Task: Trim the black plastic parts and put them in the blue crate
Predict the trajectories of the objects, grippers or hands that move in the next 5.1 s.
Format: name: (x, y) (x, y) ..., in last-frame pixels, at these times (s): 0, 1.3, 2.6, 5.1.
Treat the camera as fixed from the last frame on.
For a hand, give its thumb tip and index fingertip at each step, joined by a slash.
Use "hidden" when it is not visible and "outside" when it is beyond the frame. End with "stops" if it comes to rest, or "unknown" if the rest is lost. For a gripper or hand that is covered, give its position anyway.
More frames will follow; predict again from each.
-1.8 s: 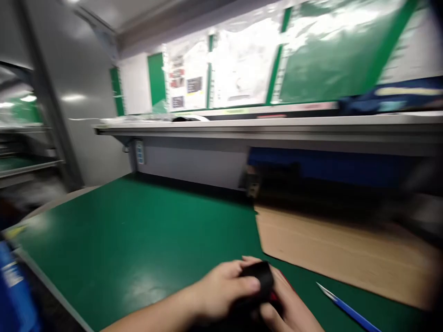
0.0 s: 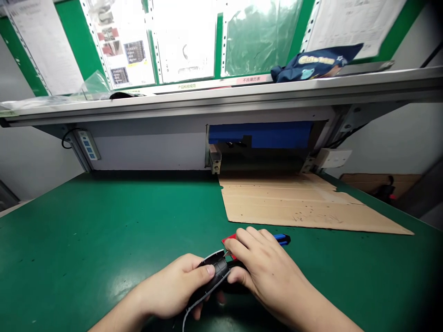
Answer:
blue utility knife: (269, 242) (245, 251) (275, 249) hidden
pair of short black plastic parts: (210, 277) (209, 268) (209, 262) hidden
left hand: (217, 263)/(226, 294) (211, 255)/(218, 272) (211, 250)/(220, 255) unknown
right hand: (223, 269)/(230, 254) (234, 253)/(239, 259) (226, 260)/(232, 263) unknown

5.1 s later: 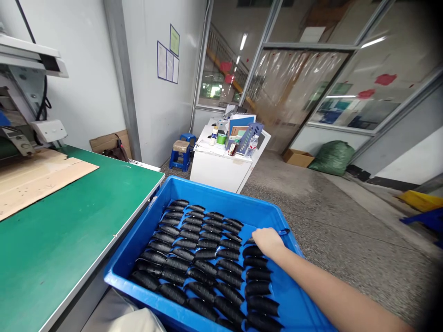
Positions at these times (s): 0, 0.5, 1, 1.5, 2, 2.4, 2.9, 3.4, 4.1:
right hand: (252, 245)/(255, 241) (236, 233)/(240, 232) outside unknown

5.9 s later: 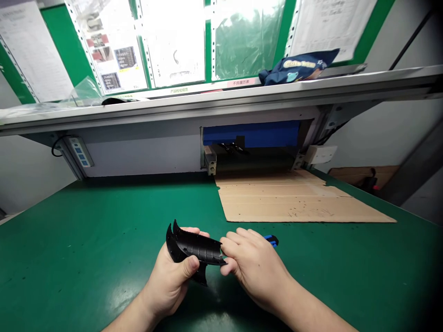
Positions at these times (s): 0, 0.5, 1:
long curved black plastic part: (190, 267) (197, 274) (197, 275)
right hand: (220, 265)/(233, 262) (237, 265)/(223, 253) (234, 265)/(239, 268)

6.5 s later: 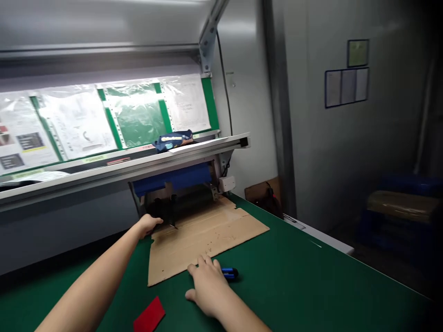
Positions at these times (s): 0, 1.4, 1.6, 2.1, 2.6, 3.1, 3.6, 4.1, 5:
blue utility knife: (225, 274) (197, 282) stops
red sanding pad: (149, 316) (149, 288) (147, 293) (141, 297) (125, 314) outside outside (134, 297) (125, 307)
right hand: (187, 295)/(191, 275) (135, 275)/(127, 284) (135, 275)/(124, 284) (117, 294)/(121, 285) (110, 324)/(79, 326) outside outside (109, 315)/(95, 313) (99, 326)/(90, 326)

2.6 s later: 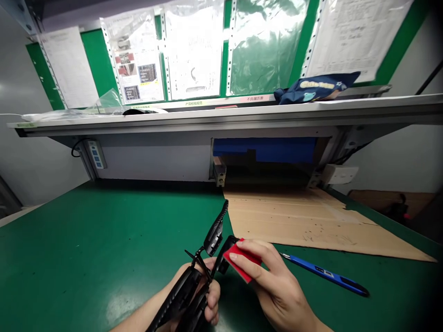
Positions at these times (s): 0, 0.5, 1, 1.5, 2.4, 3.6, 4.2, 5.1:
red sanding pad: (242, 260) (232, 270) (225, 285) (248, 250) (239, 253) (258, 305) hidden hidden
black plastic sprue with molded parts: (203, 265) (202, 265) (199, 266) (202, 267) (211, 279) (218, 296) (228, 304) (228, 256)
left hand: (210, 256)/(217, 293) (208, 270)/(217, 285) (204, 270)/(211, 285) (212, 261)/(224, 281) (219, 269)/(235, 274) (217, 260)/(221, 251) (243, 320)/(220, 318) (218, 259)/(212, 271)
right hand: (254, 268)/(232, 256) (248, 276)/(225, 263) (247, 280)/(223, 268) (250, 260)/(235, 250) (245, 264)/(232, 258) (250, 276)/(257, 280) (242, 310)/(240, 305) (236, 271)/(234, 251)

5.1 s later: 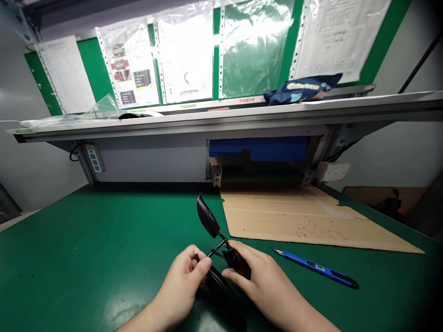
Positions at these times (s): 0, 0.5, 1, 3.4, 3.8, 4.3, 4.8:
blue utility knife: (317, 268) (317, 268) (317, 268) (317, 268) (284, 250) (232, 263) (262, 254)
red sanding pad: hidden hidden hidden (236, 268) (249, 285) (249, 285) hidden
black plastic sprue with molded parts: (217, 249) (209, 249) (196, 261) hidden hidden hidden hidden
pair of short black plastic parts: hidden (239, 285) (235, 276) (212, 269) (199, 264) (202, 280) (209, 289)
left hand: (209, 254)/(205, 265) (199, 243)/(194, 255) (207, 264)/(192, 274) (209, 268)/(221, 266) (197, 243)/(203, 233) (209, 263)/(218, 291) (217, 275)/(224, 307)
right hand: (228, 265)/(226, 246) (236, 296)/(232, 285) (246, 268)/(227, 261) (225, 265)/(217, 238) (282, 249)/(290, 253) (231, 264)/(230, 273) (221, 293)/(223, 266)

